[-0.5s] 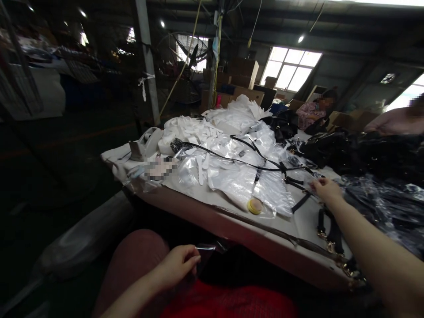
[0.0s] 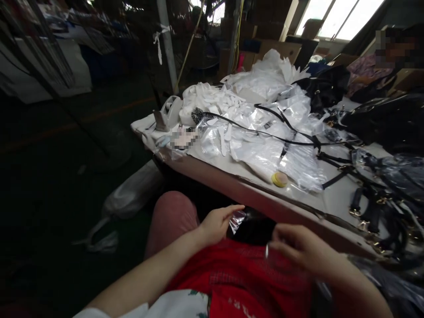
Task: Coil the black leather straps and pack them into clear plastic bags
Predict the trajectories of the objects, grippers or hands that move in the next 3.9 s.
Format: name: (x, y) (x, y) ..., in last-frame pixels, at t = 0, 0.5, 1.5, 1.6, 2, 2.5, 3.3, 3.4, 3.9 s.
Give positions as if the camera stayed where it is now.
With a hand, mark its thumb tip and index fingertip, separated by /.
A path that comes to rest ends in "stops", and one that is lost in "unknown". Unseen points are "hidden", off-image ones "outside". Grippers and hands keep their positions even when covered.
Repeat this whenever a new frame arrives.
long clear plastic bag: (250, 231) (247, 236) (267, 216) (262, 219) (263, 236) (260, 229) (239, 218) (241, 222) (244, 225)
left hand: (234, 216)/(242, 207) (244, 237)/(252, 216) (200, 205)/(206, 209) (201, 206)/(209, 207) (240, 240)/(250, 233) (247, 240)/(244, 242) (245, 214)/(243, 222) (246, 218)/(242, 226) (247, 223)/(245, 230)
right hand: (277, 245)/(284, 252) (257, 230)/(251, 233) (334, 223)/(320, 225) (319, 224)/(315, 228) (266, 229)/(272, 204) (274, 220)/(270, 218) (266, 201)/(269, 187) (273, 188)/(278, 177) (256, 216)/(252, 213)

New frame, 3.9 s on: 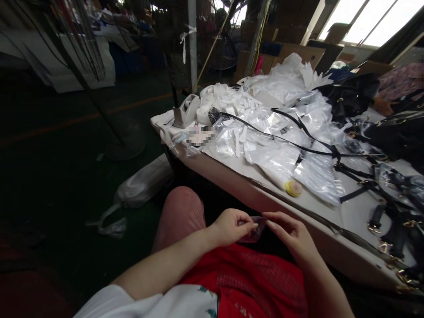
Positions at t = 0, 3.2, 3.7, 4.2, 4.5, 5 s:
long clear plastic bag: (255, 229) hidden hidden hidden (278, 273) outside
black leather strap with metal clasps: (308, 133) (333, 136) (353, 153) (385, 180) (336, 201) (340, 228)
right hand: (269, 221)/(264, 217) (400, 178)/(397, 173) unknown

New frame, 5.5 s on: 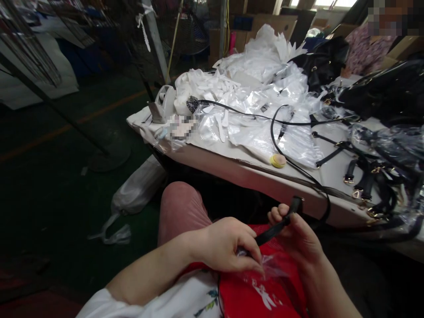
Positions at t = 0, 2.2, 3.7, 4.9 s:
long clear plastic bag: (266, 267) (253, 213) (265, 218) (263, 206)
black leather strap with metal clasps: (318, 187) (317, 212) (337, 199) (308, 204)
left hand: (264, 276)/(261, 273) (247, 217)/(248, 217) (266, 210)/(263, 216) (265, 193)/(269, 199)
right hand: (291, 213)/(280, 209) (324, 204)/(318, 205) (312, 195)/(298, 193) (276, 196)/(265, 189)

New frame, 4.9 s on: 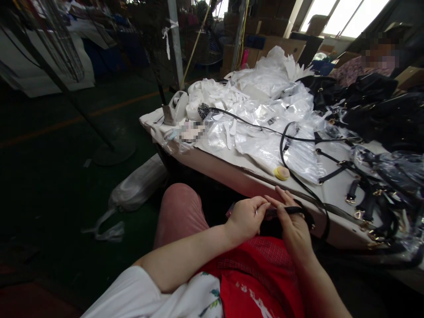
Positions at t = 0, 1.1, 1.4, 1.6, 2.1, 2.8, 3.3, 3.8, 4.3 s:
long clear plastic bag: (265, 216) (261, 218) (259, 220) (260, 222) (261, 217) (256, 216) (262, 216) (260, 221) (271, 228)
black leather strap with metal clasps: (310, 218) (315, 214) (315, 214) (314, 214) (304, 211) (307, 202) (296, 204) (286, 210) (327, 182)
left hand: (268, 203)/(271, 210) (262, 211)/(265, 216) (264, 212)/(265, 218) (267, 216)/(267, 224) (263, 209)/(264, 218) (256, 208)/(256, 219) (258, 207)/(258, 217) (274, 208)/(268, 221) (320, 170)/(310, 189)

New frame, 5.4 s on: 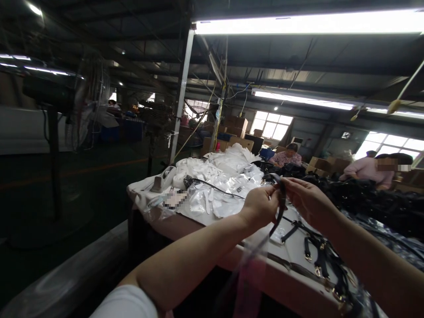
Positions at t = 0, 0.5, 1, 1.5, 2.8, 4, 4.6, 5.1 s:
long clear plastic bag: (250, 269) (248, 275) (245, 271) (247, 261) (230, 268) hidden hidden hidden
black leather strap with metal clasps: (274, 228) (274, 239) (263, 221) (273, 222) (230, 269) hidden hidden hidden
long clear plastic bag: hidden hidden hidden hidden hidden hidden (227, 274) (219, 273)
left hand: (280, 191)/(283, 204) (280, 211)/(281, 227) (282, 185)/(283, 198) (291, 179)/(290, 186) (199, 199)/(198, 204) (217, 248)/(218, 242) (224, 254)/(229, 254) (215, 248)/(211, 260)
right hand: (284, 178)/(281, 180) (291, 168)/(282, 173) (299, 165)/(298, 159) (304, 142)/(312, 144) (320, 301)/(322, 310) (290, 237)/(291, 238) (223, 299)/(221, 307) (229, 297)/(225, 283)

